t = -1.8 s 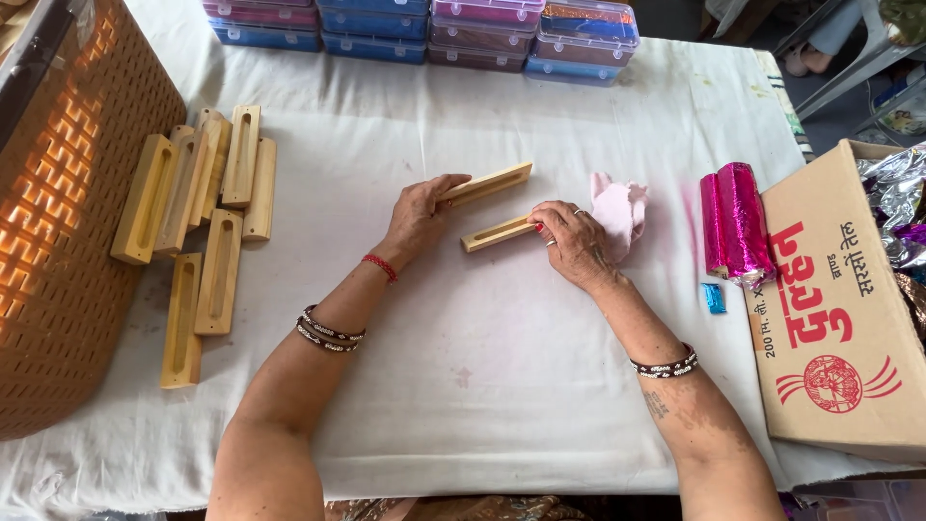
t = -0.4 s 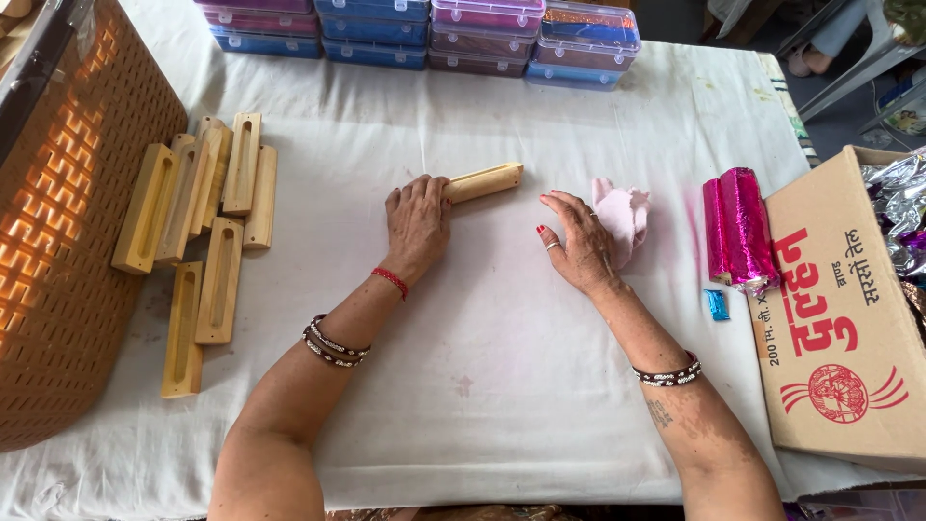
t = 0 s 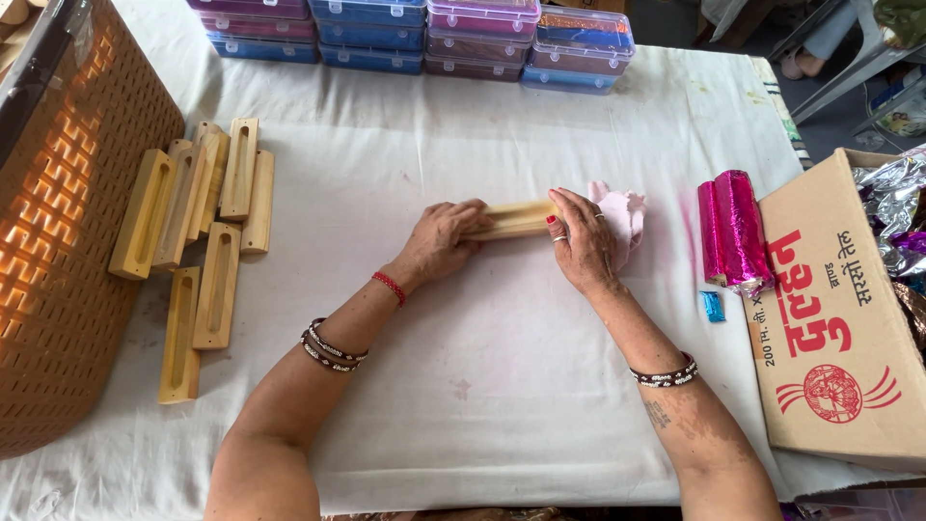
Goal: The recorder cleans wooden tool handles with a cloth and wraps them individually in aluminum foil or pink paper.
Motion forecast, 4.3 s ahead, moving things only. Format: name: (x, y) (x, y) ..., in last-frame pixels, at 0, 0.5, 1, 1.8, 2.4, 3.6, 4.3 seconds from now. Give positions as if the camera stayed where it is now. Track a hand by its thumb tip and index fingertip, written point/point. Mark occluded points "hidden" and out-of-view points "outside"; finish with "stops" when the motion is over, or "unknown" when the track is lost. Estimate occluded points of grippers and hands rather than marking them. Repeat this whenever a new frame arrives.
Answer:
grooved wooden handle half: (509, 213) (512, 221) (511, 227) (525, 221) (568, 231) (534, 240) (560, 234)
grooved wooden handle half: (511, 227) (512, 237) (511, 236) (526, 230) (572, 242) (536, 250) (565, 243)
pale pink cloth: (619, 217) (619, 217) (619, 217) (631, 217) (497, 220) (556, 218) (508, 248)
left hand: (475, 247)/(486, 228) (489, 254)/(493, 203) (487, 243)/(488, 215) (485, 237)/(484, 215) (503, 262)/(501, 240) (515, 272)/(491, 252) (501, 270)/(491, 248)
right hand: (547, 222)/(551, 193) (546, 225)/(544, 213) (528, 248)/(528, 219) (557, 225)/(564, 196) (519, 245)/(518, 217) (559, 217)/(563, 209) (516, 253)/(519, 227)

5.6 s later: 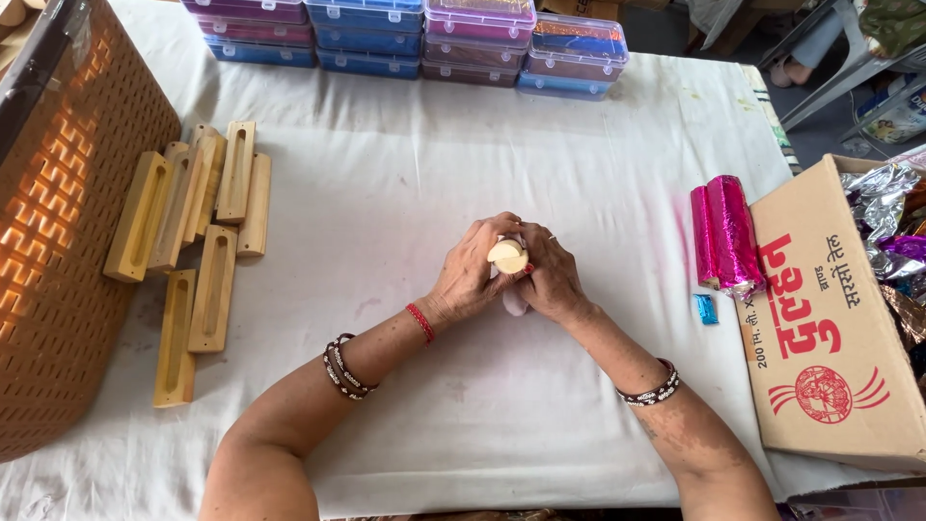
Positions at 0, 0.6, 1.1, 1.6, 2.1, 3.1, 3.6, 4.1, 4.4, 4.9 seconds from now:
grooved wooden handle half: (503, 250) (520, 237) (515, 235) (508, 239) (519, 220) (560, 227) (540, 231) (534, 234) (504, 247) (571, 224)
grooved wooden handle half: (512, 262) (523, 248) (521, 246) (509, 249) (519, 230) (571, 232) (539, 242) (536, 244) (504, 255) (576, 233)
pale pink cloth: (514, 297) (567, 236) (562, 247) (537, 287) (561, 270) (504, 232) (525, 227) (579, 210) (519, 250) (505, 253)
left hand: (530, 269)/(516, 228) (517, 260)/(508, 232) (512, 261)/(499, 241) (498, 261)/(495, 235) (483, 240)/(475, 212) (492, 263)/(492, 236) (493, 261)/(491, 241) (503, 263)/(498, 238) (495, 267)/(492, 243) (497, 265)/(491, 244)
right hand: (506, 260)/(515, 237) (567, 226)/(563, 210) (586, 231)/(572, 211) (527, 257)/(517, 226) (557, 241)/(555, 209) (514, 255)/(515, 223) (534, 239)/(545, 211) (581, 220)/(588, 208) (522, 263)/(524, 222) (519, 256)/(520, 224)

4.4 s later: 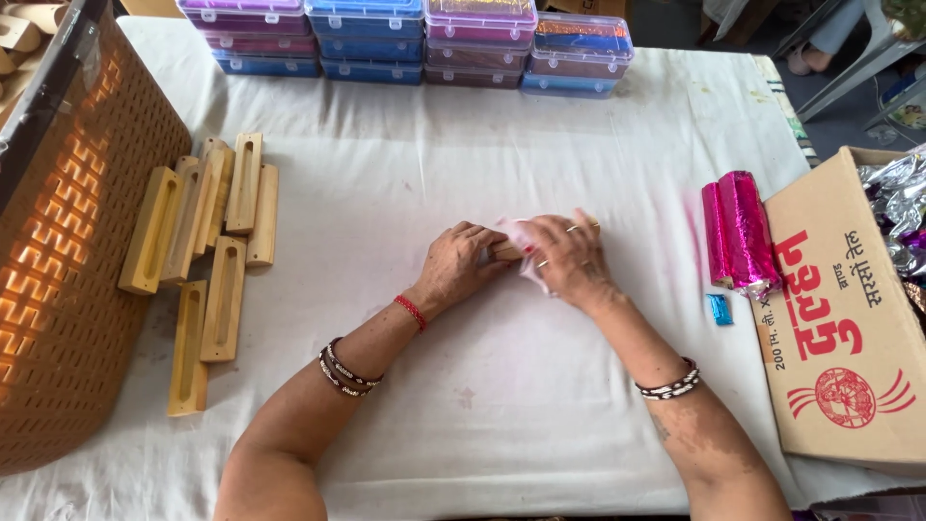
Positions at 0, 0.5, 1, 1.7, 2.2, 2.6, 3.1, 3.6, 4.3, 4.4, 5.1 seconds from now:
grooved wooden handle half: (509, 246) (576, 221) (533, 235) (564, 219) (537, 226) (581, 216) (532, 237) (543, 233) (536, 236) (503, 251) (513, 252)
grooved wooden handle half: (509, 255) (581, 229) (536, 246) (576, 229) (539, 236) (588, 221) (534, 247) (545, 242) (538, 246) (505, 258) (513, 260)
pale pink cloth: (524, 249) (509, 253) (562, 222) (507, 260) (574, 222) (517, 242) (573, 220) (599, 218) (571, 217) (519, 243) (527, 251)
left hand: (501, 267)/(497, 243) (502, 265)/(495, 244) (506, 264)/(500, 239) (510, 250)/(495, 215) (499, 255)/(501, 222) (501, 266)/(500, 240) (507, 263)/(506, 237) (508, 265)/(503, 241) (505, 268)/(502, 244) stops
right hand: (527, 262)/(527, 221) (523, 255)/(523, 223) (560, 224)/(572, 203) (518, 255)/(523, 224) (578, 216)/(587, 208) (527, 256)/(527, 222) (581, 216)/(589, 196) (598, 213)/(604, 204) (572, 222)/(578, 202) (535, 241)/(536, 214) (532, 251)/(535, 223)

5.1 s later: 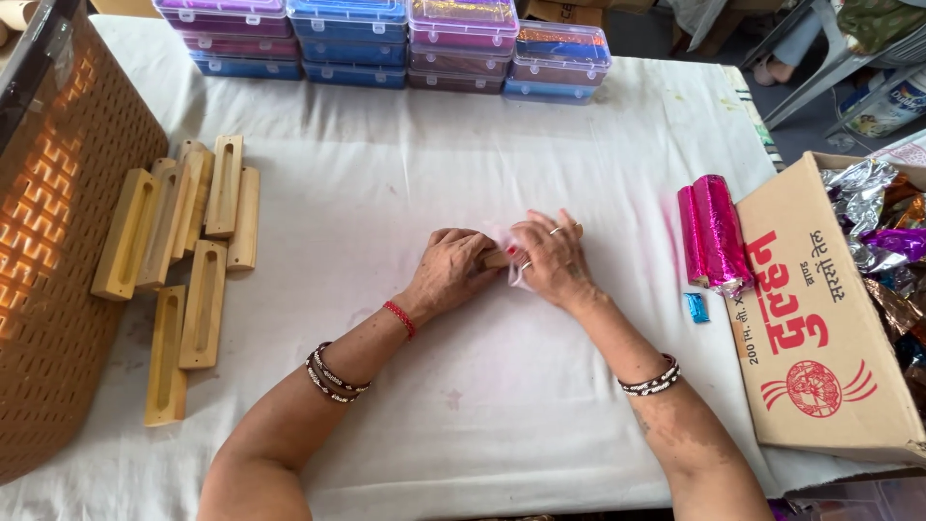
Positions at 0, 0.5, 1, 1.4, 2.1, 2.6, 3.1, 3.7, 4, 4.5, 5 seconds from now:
grooved wooden handle half: (499, 255) (515, 239) (493, 244) (506, 244) (483, 245) (551, 226) (518, 240) (504, 247) (514, 243) (495, 252) (564, 225)
grooved wooden handle half: (499, 262) (515, 249) (493, 253) (506, 253) (483, 254) (558, 233) (520, 250) (506, 256) (515, 251) (497, 260) (569, 231)
pale pink cloth: (514, 253) (538, 234) (519, 243) (532, 245) (513, 252) (483, 250) (548, 226) (529, 237) (543, 232) (514, 244) (498, 254)
left hand: (495, 275)/(490, 250) (486, 247)/(490, 228) (481, 236)/(490, 233) (489, 265)/(500, 234) (480, 258)/(476, 239) (482, 264)/(481, 240) (496, 265)/(484, 246) (489, 264)/(484, 240) (494, 269)/(482, 246) (495, 269)/(483, 245) (493, 263)/(486, 239)
right hand: (519, 253)/(521, 226) (541, 239)/(549, 206) (517, 264)/(521, 227) (525, 254)/(535, 227) (527, 257)/(524, 213) (507, 263)/(499, 221) (540, 223)/(536, 219) (532, 233)/(534, 216) (542, 244)/(544, 211) (521, 260)/(521, 224) (517, 258)/(510, 223)

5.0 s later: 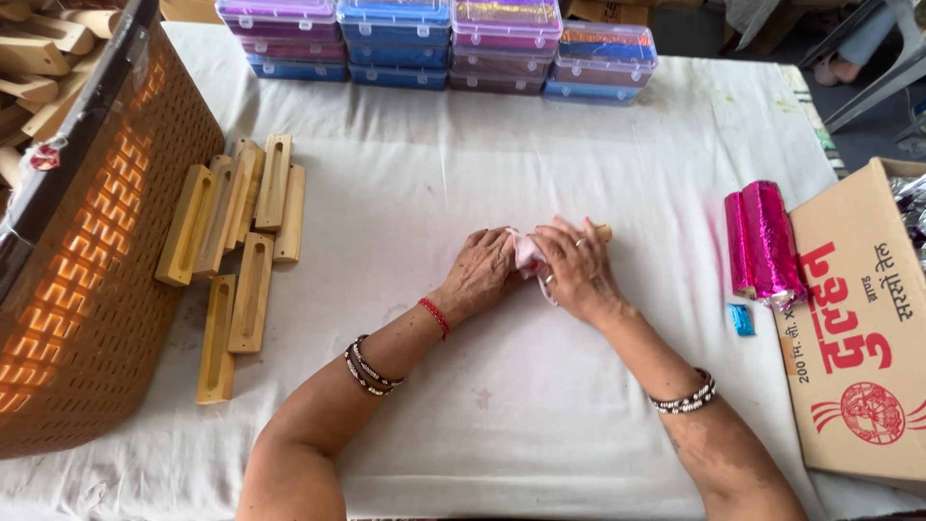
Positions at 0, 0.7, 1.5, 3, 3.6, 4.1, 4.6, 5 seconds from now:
grooved wooden handle half: (599, 230) (526, 250) (555, 239) (548, 239) (573, 237) stops
grooved wooden handle half: (603, 236) (527, 259) (557, 249) (547, 248) (574, 245) (566, 245) stops
pale pink cloth: (530, 256) (546, 251) (638, 219) stops
left hand: (524, 266)/(518, 241) (522, 268)/(513, 245) (521, 265)/(513, 244) (511, 256)/(522, 227) (519, 257)/(538, 224) stops
right hand: (549, 261)/(543, 226) (554, 258)/(549, 225) (607, 216)/(597, 190) (555, 257)/(554, 227) (793, 507)/(653, 463) unknown

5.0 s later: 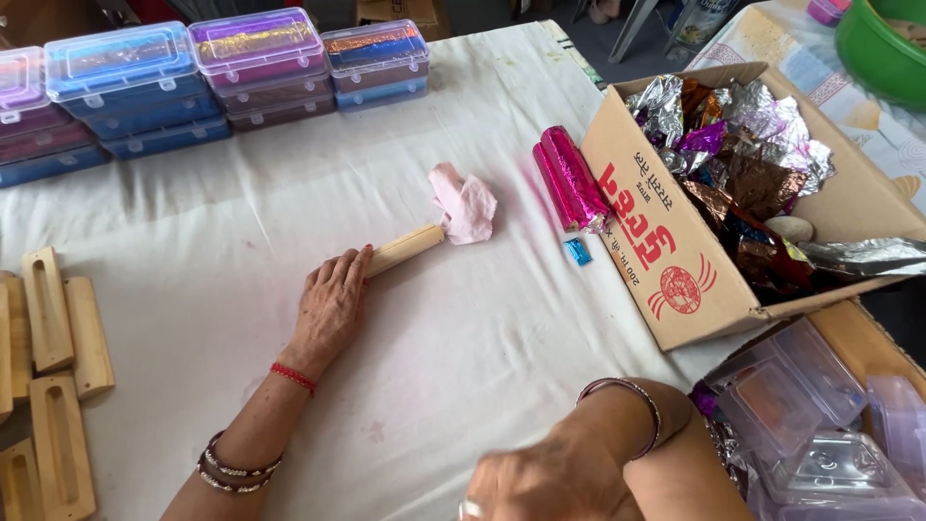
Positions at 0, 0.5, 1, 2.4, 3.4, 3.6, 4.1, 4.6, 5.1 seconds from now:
grooved wooden handle half: (401, 245) (399, 245) (399, 245) (387, 245) (319, 204) (356, 218) (338, 212) (300, 201) (290, 201)
grooved wooden handle half: (404, 252) (402, 252) (401, 252) (391, 253) (331, 208) (365, 223) (348, 215) (311, 202) (302, 204)
copper-brown foil sheet: hidden hidden hidden (804, 125) (398, 254) (412, 251) (422, 271) (393, 251) (354, 274)
left hand: (362, 283)/(365, 248) (359, 281)/(363, 246) (361, 280)/(364, 246) (348, 281)/(351, 246) (309, 266)/(280, 231) (338, 270)/(312, 227) (327, 266)/(306, 225) (300, 255)/(266, 222) (292, 261)/(255, 234)
right hand: outside (703, 204)/(682, 184) (738, 201)/(729, 168) (840, 143)/(846, 105) (366, 332)/(349, 300) (377, 299)/(368, 279) (433, 233)/(444, 189) (405, 248)/(407, 248) (364, 345)/(352, 319)

